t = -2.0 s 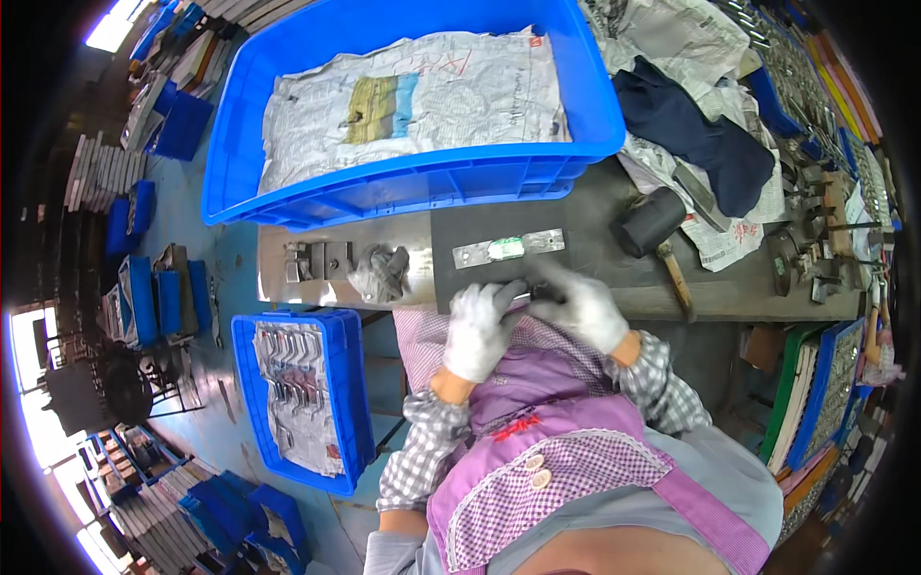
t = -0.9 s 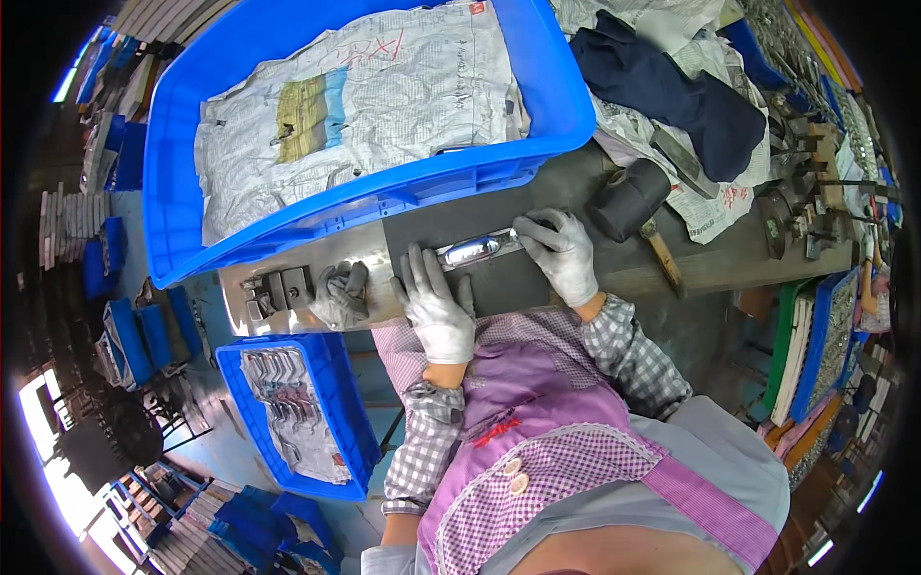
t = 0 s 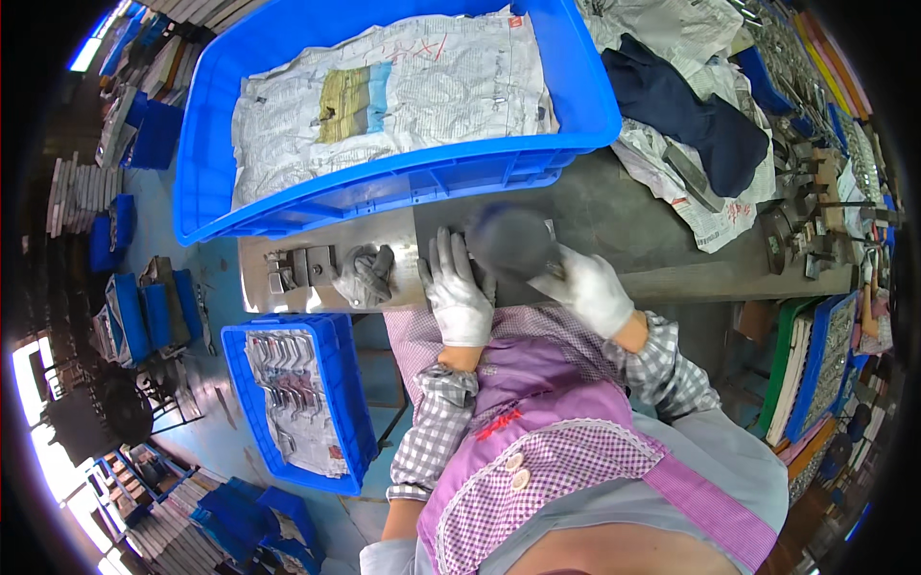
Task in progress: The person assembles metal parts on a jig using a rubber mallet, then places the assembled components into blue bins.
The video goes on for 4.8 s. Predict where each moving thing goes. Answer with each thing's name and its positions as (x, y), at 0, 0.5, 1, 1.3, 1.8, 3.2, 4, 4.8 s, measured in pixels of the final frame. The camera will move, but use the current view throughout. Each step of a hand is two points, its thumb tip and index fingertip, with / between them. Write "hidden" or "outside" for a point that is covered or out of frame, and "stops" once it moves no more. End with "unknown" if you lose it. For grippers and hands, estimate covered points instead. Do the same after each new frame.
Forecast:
black rubber mallet with wooden handle: (518, 247) (626, 205) stops
chrome metal handle: (499, 229) (493, 231) (339, 400) (310, 485) hidden hidden hidden hidden
chrome metal handle: hidden hidden hidden hidden hidden hidden (269, 168) (490, 286)
chrome metal handle: (493, 147) (493, 147) (493, 147) (493, 147) (493, 147) (493, 147) hidden (604, 115)
left hand: (490, 272)/(455, 239) (485, 271)/(446, 241) (402, 355)/(384, 337) (342, 452)/(335, 449) (340, 449)/(338, 450) (334, 186)/(331, 176) (269, 215)/(266, 193) (489, 306)/(468, 289)
right hand: (543, 278)/(556, 251) (531, 258)/(534, 222) (475, 280)/(448, 269) (501, 265)/(482, 257) (506, 272)/(491, 265) (516, 207)/(500, 172) (521, 51)/(513, 40) (611, 112)/(615, 100)

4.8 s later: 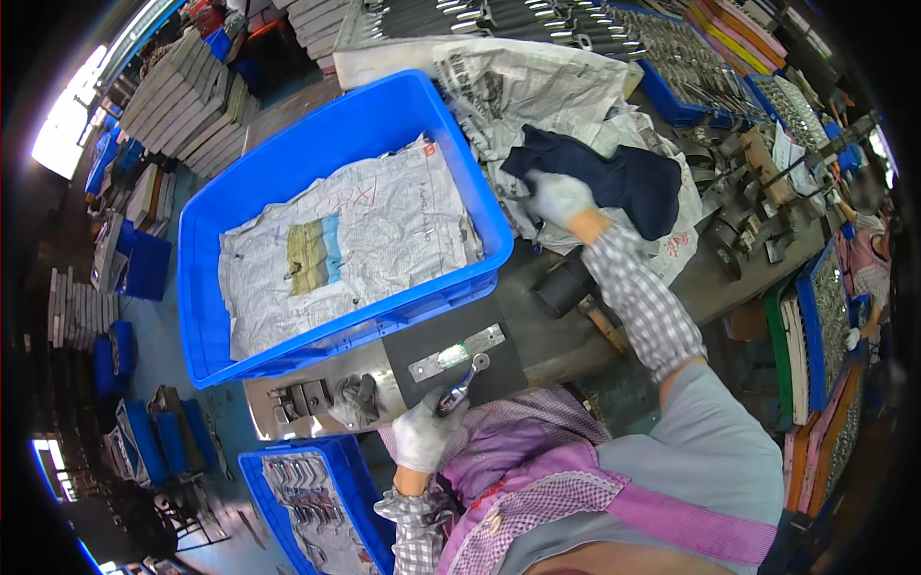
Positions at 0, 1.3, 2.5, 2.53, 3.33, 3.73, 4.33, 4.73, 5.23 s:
chrome metal handle: (459, 388) (442, 332) (402, 442) (363, 482) hidden hidden hidden hidden hidden
chrome metal handle: (527, 206) (530, 213) hidden hidden hidden hidden (537, 327) (431, 363) (458, 351)
left hand: (462, 405)/(441, 395) (452, 378)/(417, 357) (425, 431)/(406, 409) (406, 452)/(389, 433) (332, 494)/(331, 489) (386, 391)/(382, 380) (448, 377)/(427, 346) (425, 404)/(413, 387) (451, 378)/(420, 355)
right hand: (530, 202)/(532, 188) (500, 340)/(493, 325) (449, 382)/(423, 379) (440, 389)/(415, 385) (487, 399)/(478, 390) (517, 208)/(527, 204) (540, 327)/(523, 296) (456, 360)/(451, 346) (501, 337)/(493, 326)

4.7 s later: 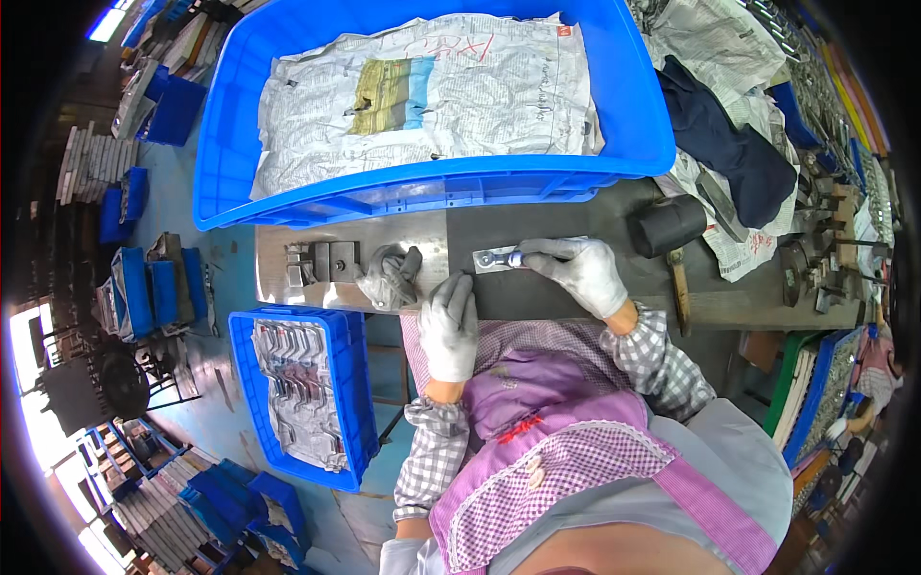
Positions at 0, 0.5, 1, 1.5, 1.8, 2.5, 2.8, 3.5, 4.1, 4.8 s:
chrome metal handle: (511, 259) (537, 255) (535, 255) (465, 323) (320, 444) hidden hidden hidden hidden hidden
newspaper sheet with yellow and blue picture: (424, 95) (424, 95) (424, 95) (424, 95) (424, 95) (424, 95) (422, 107) (405, 68) (757, 69) (743, 132)
crumpled newspaper with black print: (712, 43) (712, 43) (712, 43) (712, 43) (712, 43) (712, 43) (712, 43) (712, 43) (694, 47) (677, 50)
left hand: (472, 302)/(467, 279) (509, 282)/(487, 245) (511, 277)/(488, 242) (483, 329)/(461, 294) (327, 433)/(318, 429) (300, 375)/(291, 366) (267, 205)/(256, 177) (294, 144)/(288, 145) (695, 61)/(695, 53) outside
right hand: (533, 265)/(531, 246) (580, 256)/(578, 241) (578, 262)/(579, 244) (511, 292)/(483, 279) (503, 279)/(484, 269) (561, 166)/(543, 149) (565, 162)/(567, 144) outside (846, 199)/(839, 189) (665, 95)/(672, 73)

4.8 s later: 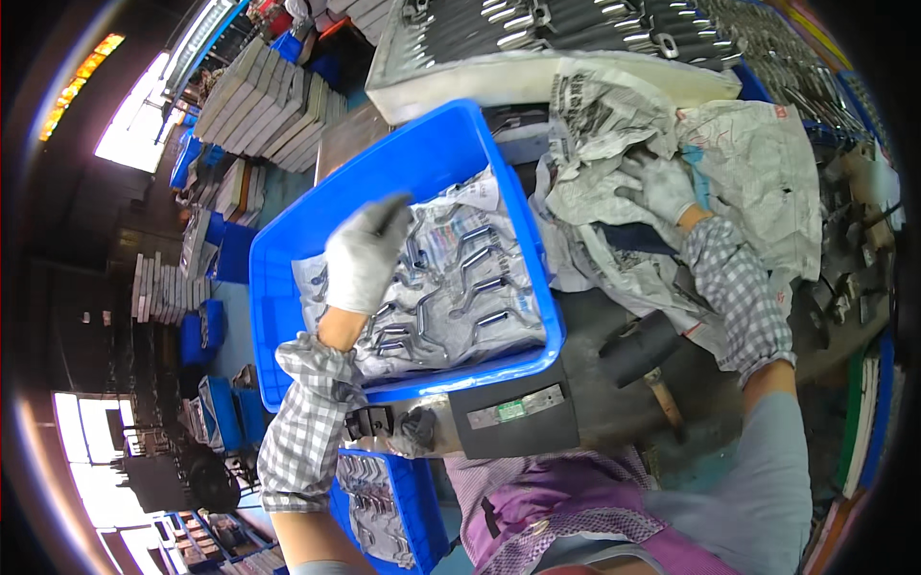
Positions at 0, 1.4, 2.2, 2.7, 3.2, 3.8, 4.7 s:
black rubber mallet with wooden handle: (642, 354) (642, 354) (642, 354) (646, 343) (585, 405) (646, 354) (646, 354)
chrome metal handle: hidden (499, 420) (514, 413) (516, 407) (521, 402) (511, 406) (396, 540)
crumpled newspaper with black print: (607, 144) (520, 234) stops
left hand: (420, 220)/(417, 203) (480, 443)/(462, 428) (507, 428)/(475, 410) (511, 426)/(474, 409) (515, 422)/(479, 403) (511, 428)/(474, 408) (394, 538)/(390, 533)
right hand: (620, 195)/(621, 162) (504, 422)/(507, 409) (559, 401)/(552, 390) (651, 375)/(666, 358) (601, 424)/(607, 395) (553, 403)/(548, 385) (513, 430)/(493, 427)

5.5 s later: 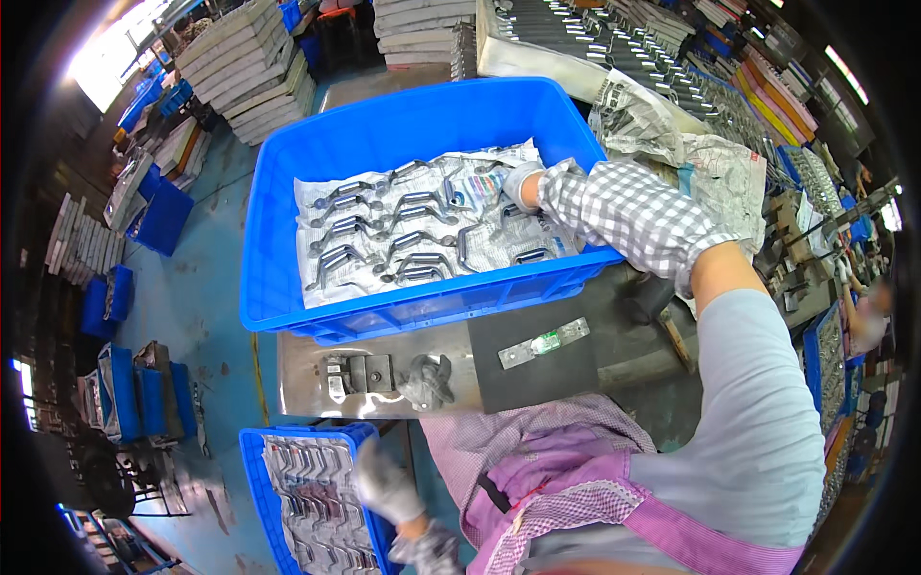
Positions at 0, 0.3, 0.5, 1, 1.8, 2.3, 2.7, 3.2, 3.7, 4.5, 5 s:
chrome metal handle: (515, 208) (533, 216) (528, 352) (520, 351) (528, 343) (324, 567) hidden hidden hidden hidden hidden
chrome metal handle: (497, 191) (497, 191) (497, 191) (497, 191) hidden hidden hidden (484, 176) (547, 336) (529, 350) (520, 348)
left hand: (378, 464)/(363, 452) (505, 369)/(493, 342) (498, 369)/(480, 343) (499, 375)/(472, 353) (531, 369)/(499, 344) (330, 566)/(320, 564) (350, 555)/(343, 549) (327, 498)/(316, 490) (506, 390)/(500, 366) (511, 377)/(489, 351) (511, 376)/(482, 351)
right hand: (513, 213)/(509, 193) (556, 255)/(522, 215) (544, 354)/(535, 345) (530, 351)/(526, 341) (557, 345)/(543, 327) (513, 370)/(497, 365) (536, 346)/(537, 335) (518, 184)/(512, 174) (569, 322)/(554, 309) (564, 342)/(562, 328) (560, 352)/(551, 327)

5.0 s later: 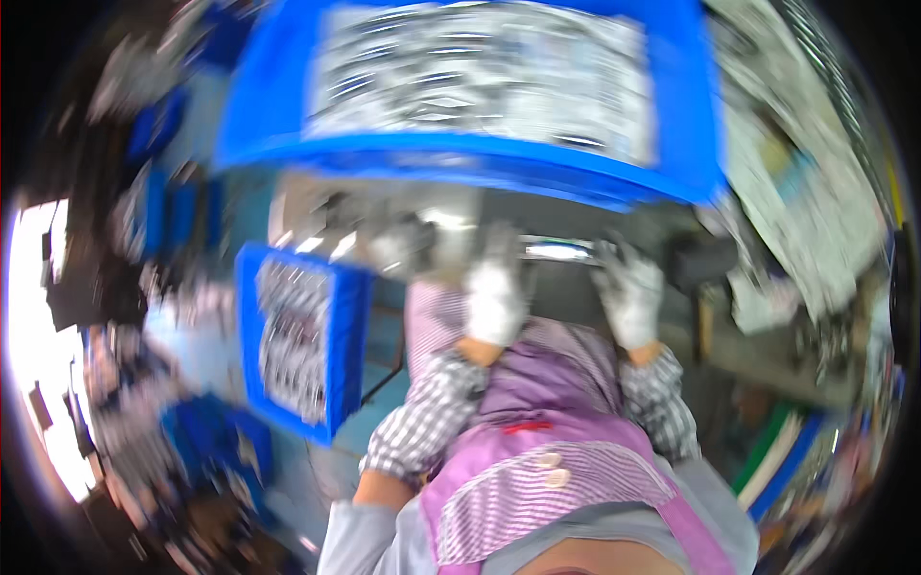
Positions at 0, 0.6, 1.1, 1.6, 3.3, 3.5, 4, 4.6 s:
chrome metal handle: (555, 250) (327, 350) (297, 368) hidden hidden hidden hidden hidden
newspaper sheet with yellow and blue picture: (806, 194) (806, 194) (806, 194) (806, 194) (806, 194) (806, 194) (833, 265) (819, 418)
crumpled newspaper with black print: hidden hidden hidden hidden (810, 92) (789, 51) (785, 72) (750, 49)
left hand: (534, 273)/(516, 231) (335, 345)/(326, 339) (296, 372)/(295, 362) (276, 368)/(271, 361) (781, 158)/(790, 64) (760, 97)/(746, 30) (765, 68)/outside (761, 37)/outside
right hand: (599, 278)/(603, 246) (538, 240)/(524, 220) (518, 245)/(502, 231) (471, 262)/(453, 250) (856, 144)/(843, 99) (857, 143)/(844, 98) (886, 372)/(888, 349) unknown

